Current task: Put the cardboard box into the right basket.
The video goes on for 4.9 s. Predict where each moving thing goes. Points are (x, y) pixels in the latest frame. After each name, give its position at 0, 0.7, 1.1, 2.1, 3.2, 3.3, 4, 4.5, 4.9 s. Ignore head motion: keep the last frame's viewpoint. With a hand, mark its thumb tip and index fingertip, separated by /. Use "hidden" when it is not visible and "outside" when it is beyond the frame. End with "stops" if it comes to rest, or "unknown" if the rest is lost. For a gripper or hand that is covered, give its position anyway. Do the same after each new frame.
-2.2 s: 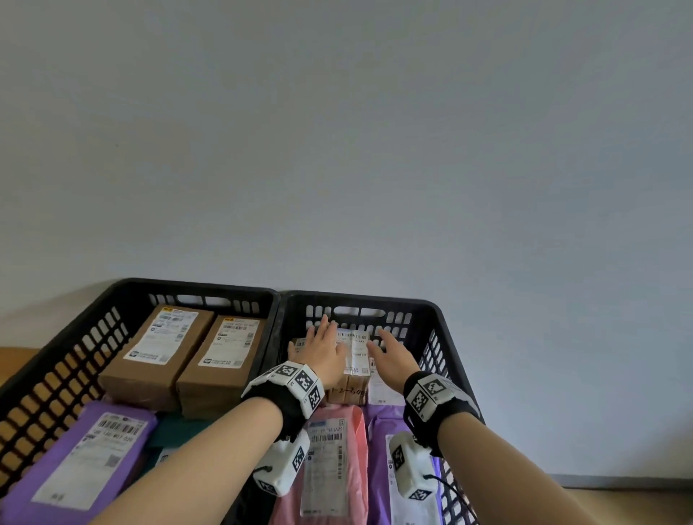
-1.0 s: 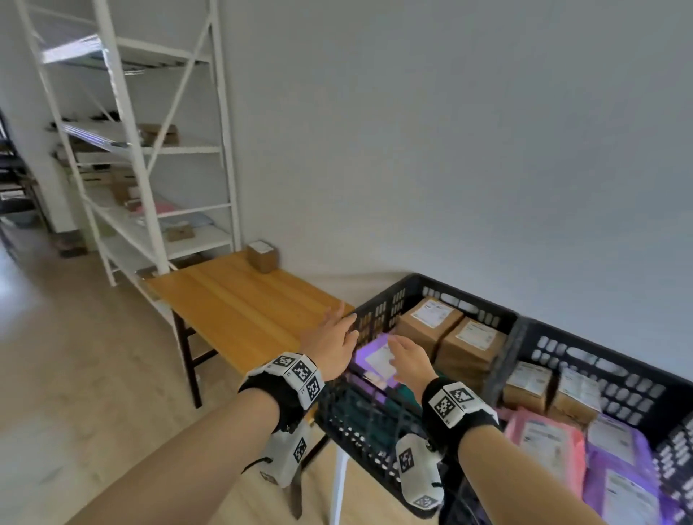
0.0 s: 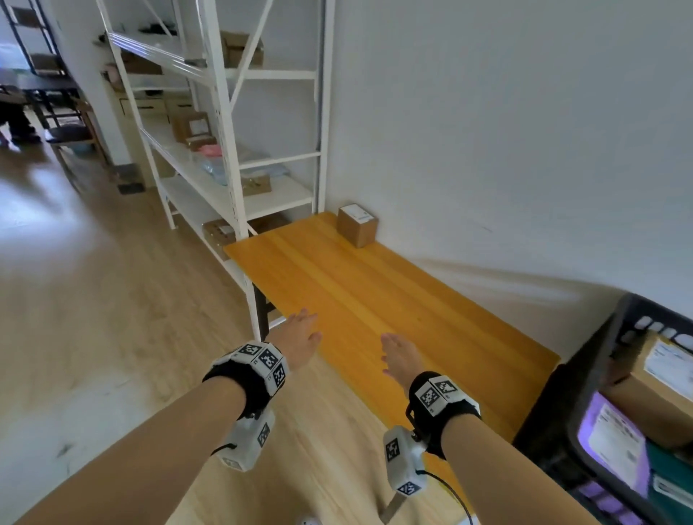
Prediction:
small brown cardboard box with white and blue label: (356, 225) (356, 225) (356, 225) (357, 223) (372, 216) (377, 212) (375, 171) (350, 145) (324, 141)
left hand: (320, 333)/(319, 315) (323, 244)/(320, 240) (324, 223)/(323, 221) (353, 206)/(354, 209) (364, 207)/(373, 202) (367, 204)/(378, 198) (356, 172)/(370, 157) (333, 149)/(349, 131) (310, 148)/(326, 126)
right hand: (380, 333)/(382, 334) (363, 262)/(366, 269) (352, 237)/(353, 246) (350, 226)/(367, 234) (367, 214)/(400, 217) (372, 213)/(404, 212) (372, 191)/(402, 170) (351, 171)/(381, 138) (325, 167)/(352, 130)

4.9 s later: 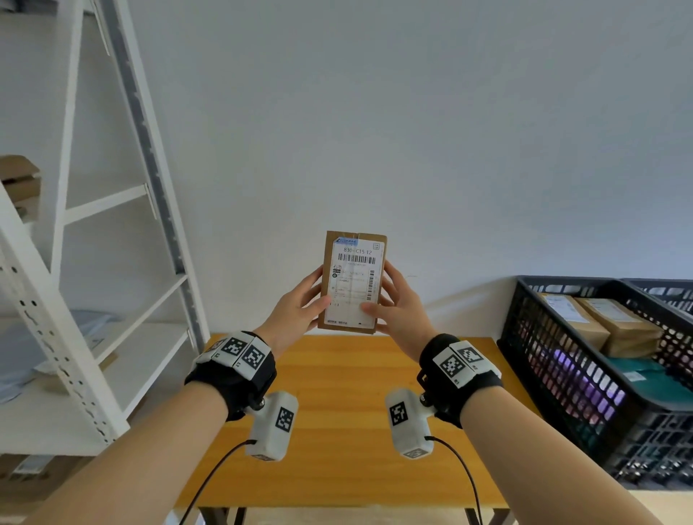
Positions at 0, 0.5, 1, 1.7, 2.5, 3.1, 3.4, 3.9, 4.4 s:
small brown cardboard box with white and blue label: (352, 281) (392, 323) (569, 401) outside outside outside outside outside outside
left hand: (330, 296)/(328, 263) (367, 336)/(365, 298) (542, 410)/(543, 365) outside outside outside outside outside outside
right hand: (362, 309)/(377, 258) (400, 356)/(423, 301) (578, 444)/(615, 387) outside outside outside outside outside outside

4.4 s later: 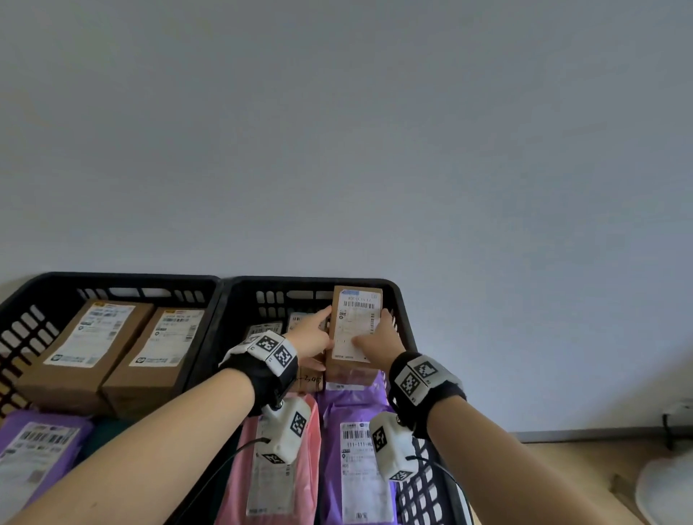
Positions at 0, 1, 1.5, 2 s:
left hand: (333, 344)/(337, 304) (326, 342)/(318, 325) (330, 351)/(323, 334) (328, 355)/(323, 336)
right hand: (355, 339)/(376, 312) (334, 339)/(340, 320) (335, 358)/(342, 334) (333, 355)/(346, 330)

